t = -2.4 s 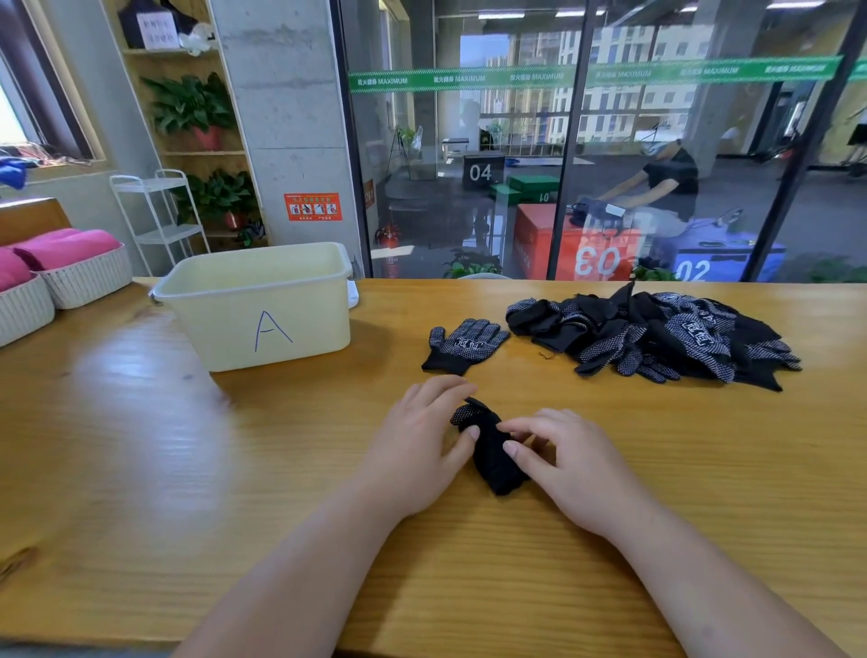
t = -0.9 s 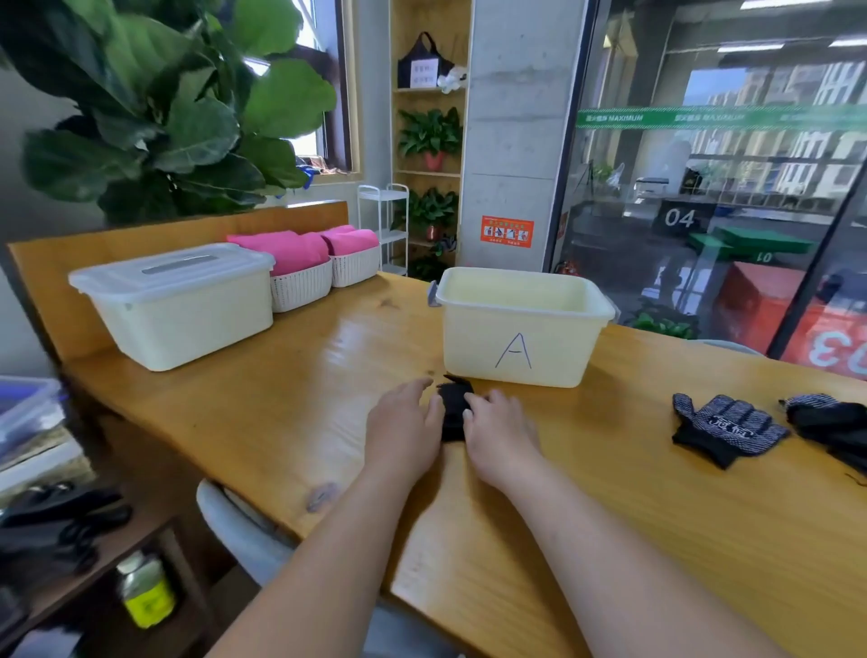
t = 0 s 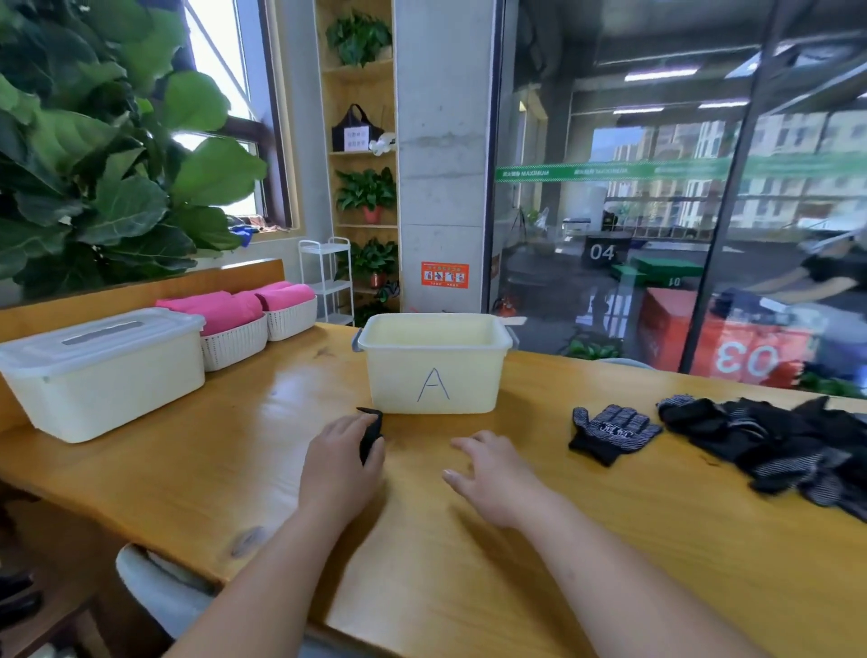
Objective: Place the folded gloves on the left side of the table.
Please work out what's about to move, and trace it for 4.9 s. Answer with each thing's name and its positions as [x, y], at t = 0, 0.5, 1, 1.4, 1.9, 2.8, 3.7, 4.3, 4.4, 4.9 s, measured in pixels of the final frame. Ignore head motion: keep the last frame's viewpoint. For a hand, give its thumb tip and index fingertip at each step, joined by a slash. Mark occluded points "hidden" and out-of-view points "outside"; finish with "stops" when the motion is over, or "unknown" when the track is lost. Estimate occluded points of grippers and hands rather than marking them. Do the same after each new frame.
black dotted work glove: [841, 472] [841, 472] [841, 472] [841, 472] [841, 472] [803, 488] [778, 528] [752, 529] [756, 535] [741, 527]
left hand: [377, 443]/[373, 421] [562, 454]/[556, 423] [674, 479]/[644, 442] [677, 477]/[650, 442] [684, 487]/[669, 450] [681, 489]/[669, 456] [659, 480]/[646, 448] [663, 483]/[649, 453] [665, 480]/[652, 453] [711, 526]/[696, 479]
right hand: [446, 465]/[455, 434] [611, 491]/[618, 458] [732, 509]/[740, 481] [752, 495]/[776, 474] [797, 492]/[794, 454] [858, 522]/[821, 470] [791, 522]/[809, 500] [761, 506]/[788, 521] [769, 505]/[799, 532] [725, 518]/[715, 500]

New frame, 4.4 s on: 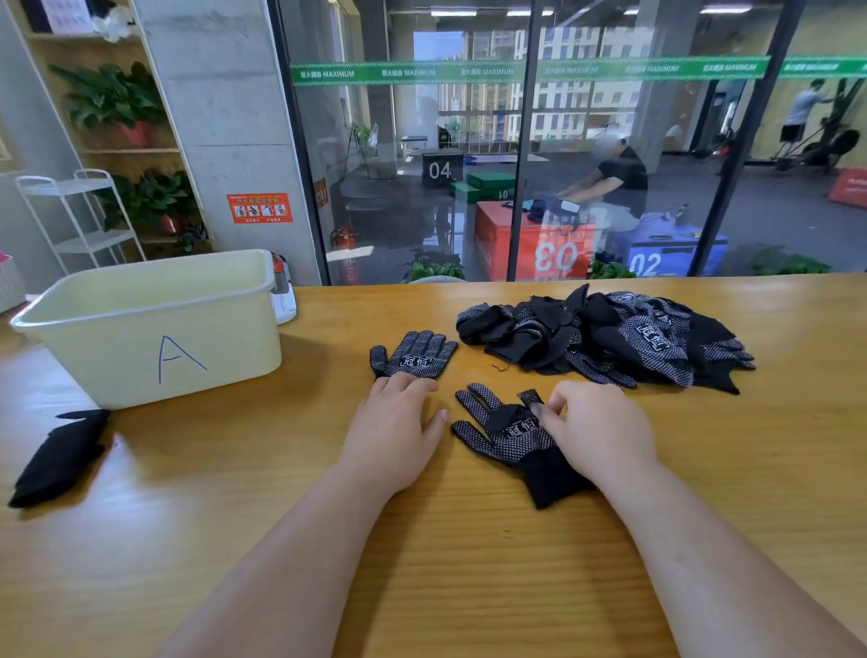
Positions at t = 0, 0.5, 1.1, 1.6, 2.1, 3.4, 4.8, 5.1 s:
black dotted work glove: [519, 440] [504, 437] [529, 443] [553, 444] [545, 465] [517, 439] [522, 464] [514, 500]
black dotted work glove: [654, 339] [654, 339] [654, 339] [647, 342] [501, 399] [436, 394] [409, 463] [398, 497]
left hand: [445, 405]/[436, 378] [484, 442]/[473, 395] [522, 462]/[518, 421] [540, 464]/[537, 417] [482, 403]/[471, 345] [438, 419]/[444, 389] [454, 434]/[425, 392] [426, 451]/[412, 410]
right hand: [536, 401]/[558, 420] [498, 428]/[492, 411] [543, 397]/[546, 379] [597, 379]/[624, 357] [511, 419]/[492, 411] [493, 430]/[500, 387] [482, 431]/[505, 389] [473, 466]/[488, 414]

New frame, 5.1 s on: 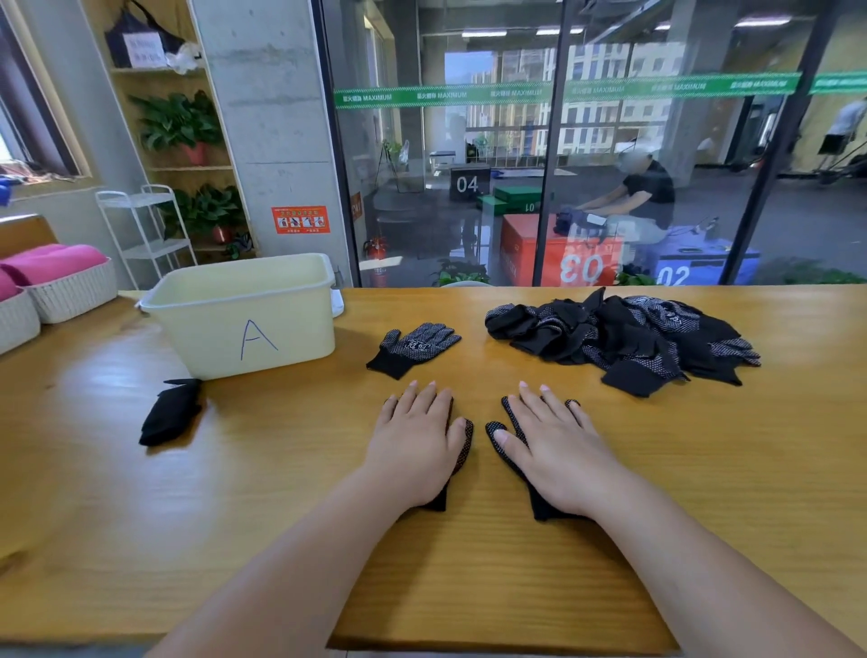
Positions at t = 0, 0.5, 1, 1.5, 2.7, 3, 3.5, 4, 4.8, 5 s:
black dotted work glove: [534, 459] [517, 451] [516, 443] [510, 439] [518, 467] [508, 459] [487, 436] [492, 434] [483, 451] [483, 451]
black dotted work glove: [436, 454] [418, 447] [407, 444] [408, 441] [532, 431] [548, 426] [548, 387] [518, 315] [487, 420] [487, 422]
left hand: [461, 416]/[448, 386] [429, 443]/[421, 404] [412, 457]/[410, 458] [411, 462]/[406, 460] [501, 463]/[488, 409] [487, 465]/[471, 404] [475, 467]/[455, 416] [476, 472]/[448, 399] [479, 479]/[445, 391] [480, 478]/[442, 389]
right hand: [500, 428]/[513, 391] [512, 440]/[503, 406] [526, 469]/[514, 466] [525, 470]/[513, 467] [588, 418]/[587, 402] [614, 400]/[636, 379] [582, 342]/[575, 311] [532, 281]/[521, 253] [503, 445]/[498, 433] [496, 458]/[495, 449]

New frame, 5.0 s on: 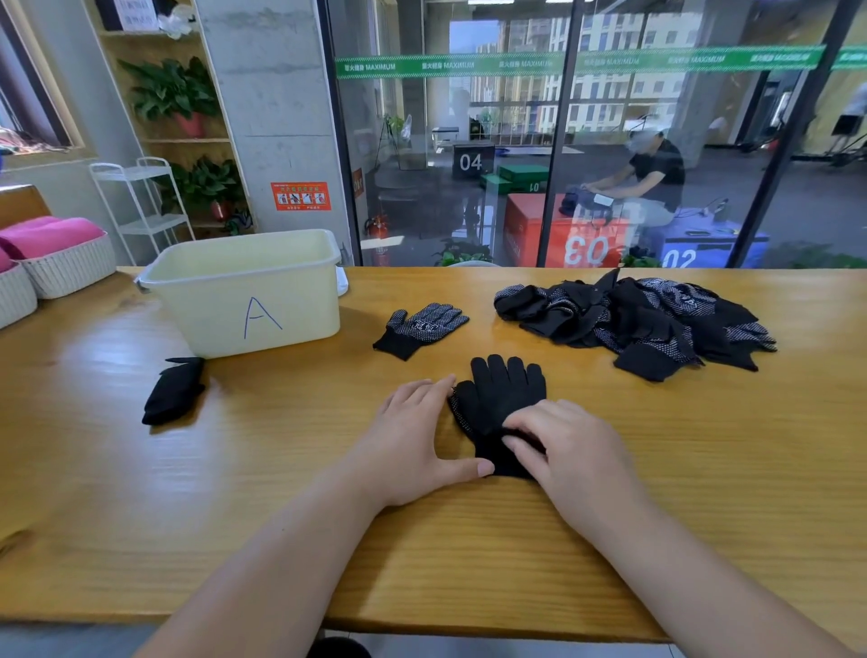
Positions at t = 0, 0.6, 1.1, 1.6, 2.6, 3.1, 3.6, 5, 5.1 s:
left hand: [493, 462]/[453, 371] [497, 461]/[455, 371] [498, 464]/[488, 431] [493, 464]/[490, 449] [467, 386]/[464, 380] [472, 383]/[466, 386] [451, 374]/[447, 371] [436, 368]/[432, 352] [437, 371]/[433, 355]
right hand: [509, 442]/[508, 433] [503, 455]/[500, 443] [516, 450]/[511, 449] [522, 465]/[521, 461] [513, 462]/[521, 468] [512, 450]/[523, 466] [512, 450]/[520, 464] [454, 379]/[475, 349] [453, 377]/[474, 347]

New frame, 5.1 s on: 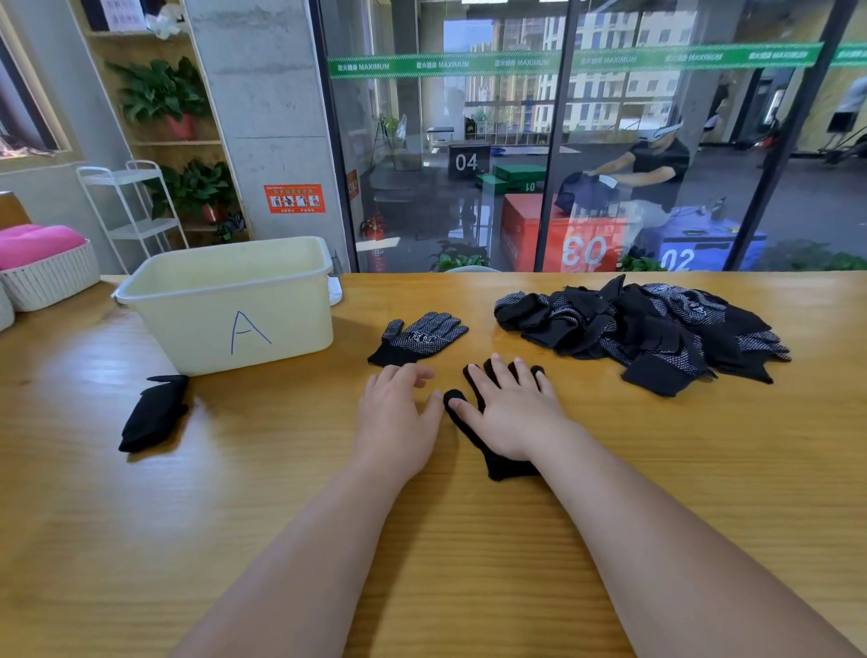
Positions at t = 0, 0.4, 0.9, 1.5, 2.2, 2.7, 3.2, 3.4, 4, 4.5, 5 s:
black dotted work glove: [504, 448] [506, 469] [513, 443] [511, 435] [513, 427] [512, 419] [514, 417] [514, 420] [514, 421] [514, 418] [516, 412]
black dotted work glove: [505, 423] [509, 444] [513, 433] [511, 426] [513, 420] [512, 412] stops
left hand: [436, 389]/[431, 372] [446, 393]/[446, 379] [517, 456]/[504, 412] [507, 459]/[497, 392] [502, 471]/[496, 457] [503, 464]/[496, 440] [492, 444]/[488, 438] [495, 435]/[485, 429] [492, 430]/[499, 427] [497, 437]/[499, 417] [490, 429]/[490, 397]
right hand: [452, 395]/[474, 361] [457, 413]/[477, 374] [521, 429]/[524, 389] [528, 455]/[523, 401] [530, 480]/[526, 456] [536, 445]/[540, 446] [538, 440]/[539, 435] [537, 434]/[541, 419] [533, 433]/[530, 433] [525, 451]/[526, 422] [542, 431]/[537, 416]

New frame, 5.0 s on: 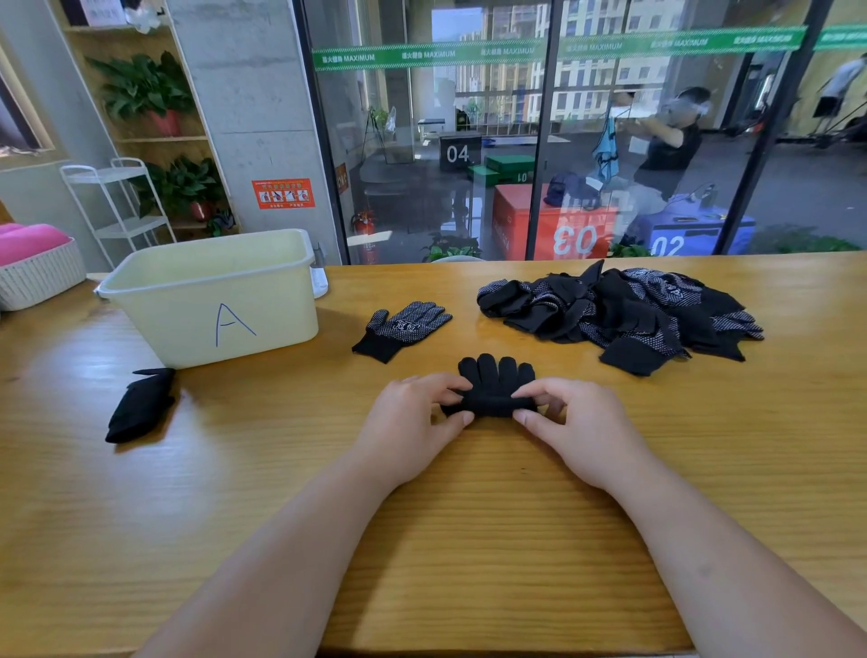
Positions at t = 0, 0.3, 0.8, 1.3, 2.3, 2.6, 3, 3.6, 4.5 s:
black dotted work glove: [493, 393] [493, 403] [491, 401] [497, 392] [491, 398] [507, 396] [498, 403] [380, 419] [192, 397]
black dotted work glove: [493, 389] [493, 399] [491, 397] [497, 388] [491, 397] [507, 395] [498, 402] [380, 419] [192, 397]
left hand: [469, 411]/[469, 380] [467, 403]/[463, 374] [462, 395]/[465, 371] [478, 416]/[480, 376] [467, 388]/[470, 367] [510, 441]/[496, 379] [491, 435]/[490, 381] [352, 415]/[362, 392] [168, 403]/[178, 402]
right hand: [518, 411]/[514, 397] [518, 404]/[521, 386] [523, 398]/[529, 390] [517, 408]/[520, 379] [524, 393]/[523, 375] [550, 388]/[527, 368] [511, 417]/[501, 374] [411, 403]/[398, 392] [220, 400]/[231, 375]

